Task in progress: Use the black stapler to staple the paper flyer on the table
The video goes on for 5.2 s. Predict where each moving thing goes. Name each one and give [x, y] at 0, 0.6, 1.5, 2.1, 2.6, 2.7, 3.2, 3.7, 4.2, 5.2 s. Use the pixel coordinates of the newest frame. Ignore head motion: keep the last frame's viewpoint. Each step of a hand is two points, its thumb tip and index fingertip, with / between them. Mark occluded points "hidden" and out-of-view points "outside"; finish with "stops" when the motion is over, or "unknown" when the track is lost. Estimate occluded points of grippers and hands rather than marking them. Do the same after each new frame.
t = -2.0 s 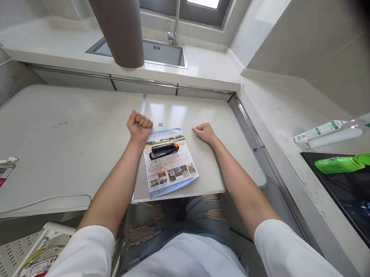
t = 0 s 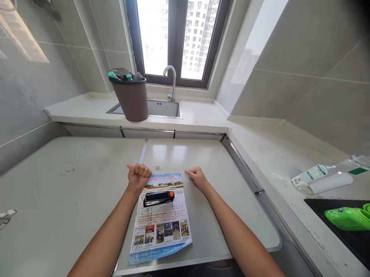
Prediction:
black stapler with orange tip: [158, 199] [158, 199] [158, 199] [165, 194] [190, 191] [190, 191] [189, 192] [188, 191] [183, 195] [180, 194]
left hand: [125, 161]/[136, 174] [134, 159]/[136, 172] [144, 181]/[142, 191] [141, 180]/[142, 189] [177, 196]/[177, 186] [178, 200]/[179, 191] [178, 200]/[177, 193] [179, 200]/[178, 194] [173, 197]/[171, 190] [165, 188]/[169, 184]
right hand: [185, 171]/[196, 176] [184, 172]/[195, 176] [180, 172]/[190, 177] [169, 203]/[166, 188] [192, 197]/[192, 184] [192, 197]/[192, 188] [203, 187]/[199, 192] [193, 195]/[192, 187] [189, 204]/[182, 189] [192, 202]/[175, 187]

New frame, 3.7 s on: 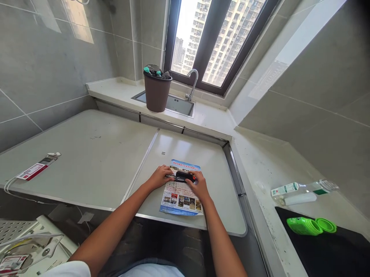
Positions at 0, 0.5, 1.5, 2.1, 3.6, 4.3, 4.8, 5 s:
left hand: [175, 179]/[175, 176] [172, 174]/[171, 170] [168, 167]/[171, 165] [168, 167]/[171, 168] [170, 178]/[178, 172] [160, 161]/[161, 160] [160, 160]/[159, 163] [165, 161]/[163, 162]
right hand: [187, 178]/[188, 172] [183, 184]/[180, 171] [185, 182]/[176, 167] [187, 178]/[177, 167] [170, 181]/[165, 181] [208, 164]/[207, 164] [210, 171]/[211, 175] [210, 175]/[208, 178]

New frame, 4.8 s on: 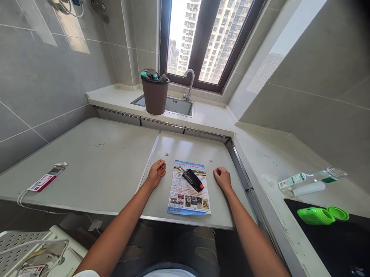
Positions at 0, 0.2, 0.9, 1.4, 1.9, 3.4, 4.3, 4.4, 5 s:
black stapler with orange tip: [193, 180] [193, 180] [193, 180] [193, 180] [194, 179] [190, 185] [185, 195] [185, 196] [216, 176]
left hand: [164, 162]/[163, 165] [170, 163]/[167, 164] [165, 165]/[168, 163] [166, 170]/[169, 170] [170, 173]/[174, 173] [178, 185]/[181, 184] [180, 193]/[184, 186] [180, 193]/[183, 187] [178, 183]/[181, 177]
right hand: [214, 169]/[215, 173] [214, 173]/[214, 176] [215, 172]/[214, 176] [204, 177]/[204, 178] [193, 181]/[194, 174] [190, 188]/[189, 181] [185, 198]/[182, 190] [185, 198]/[182, 190] [215, 175]/[219, 171]

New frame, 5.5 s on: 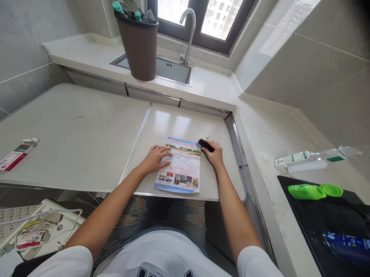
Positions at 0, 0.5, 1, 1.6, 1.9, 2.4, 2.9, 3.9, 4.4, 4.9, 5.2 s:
black stapler with orange tip: [206, 145] [202, 145] [201, 145] [199, 144] [199, 145] [202, 144] [207, 144] [211, 162] stops
colorful paper flyer: [180, 165] [180, 165] [180, 165] [180, 165] [180, 165] [180, 165] [180, 165] [207, 168] stops
left hand: [170, 162]/[173, 156] [170, 163]/[173, 157] [170, 164]/[173, 158] [170, 164]/[172, 158] [171, 164]/[172, 159] [170, 163]/[172, 158] [168, 160]/[171, 157] [164, 154]/[168, 152] stops
right hand: [203, 147]/[204, 140] [203, 146]/[200, 140] [203, 146]/[199, 140] [202, 149]/[196, 140] [201, 150]/[195, 141] [206, 149]/[205, 138] [209, 148]/[211, 143] [212, 166]/[214, 160] [230, 160]/[228, 166] [223, 162]/[224, 166] [224, 162]/[224, 166]

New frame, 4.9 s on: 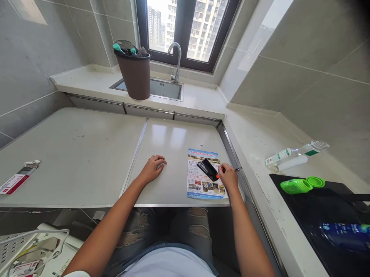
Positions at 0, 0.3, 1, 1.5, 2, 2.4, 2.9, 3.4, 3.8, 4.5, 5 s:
black stapler with orange tip: [209, 169] [209, 169] [209, 169] [209, 169] [205, 168] [177, 167] [159, 165] stops
colorful paper flyer: [206, 174] [206, 174] [206, 174] [206, 174] [201, 173] [174, 174] [154, 171] stops
left hand: [163, 165]/[167, 165] [163, 165]/[167, 165] [163, 165]/[167, 165] [162, 166]/[167, 166] [162, 166]/[167, 166] [136, 168]/[141, 164] [137, 168]/[137, 165] [135, 167]/[136, 163] [134, 165]/[134, 159] [133, 166]/[135, 162] [132, 167]/[135, 164]
right hand: [220, 167]/[221, 171] [220, 167]/[221, 171] [217, 164]/[219, 168] [202, 156]/[201, 149] [197, 155]/[196, 146] [171, 154]/[170, 144] [153, 150]/[151, 143] [181, 152]/[179, 148] [291, 177]/[303, 171] [295, 180]/[298, 180] [302, 184]/[305, 185]

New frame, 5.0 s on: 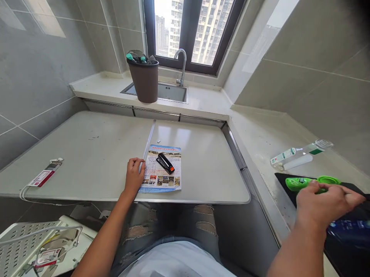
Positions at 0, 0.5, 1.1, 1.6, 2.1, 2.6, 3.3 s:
green flip-top plastic bottle: [301, 184] [281, 181] [213, 189] [204, 192] [204, 192] [199, 194] [203, 186]
left hand: [144, 164]/[145, 162] [142, 163]/[143, 162] [217, 188]/[222, 185] [207, 188]/[210, 187] [207, 188]/[209, 187] [194, 181]/[197, 182] [204, 184]/[210, 180]
right hand: [307, 181]/[310, 182] [286, 180]/[288, 184] [216, 198]/[212, 193] [216, 202]/[203, 191] [215, 199]/[204, 188] [200, 198]/[198, 191] [197, 193]/[199, 191]

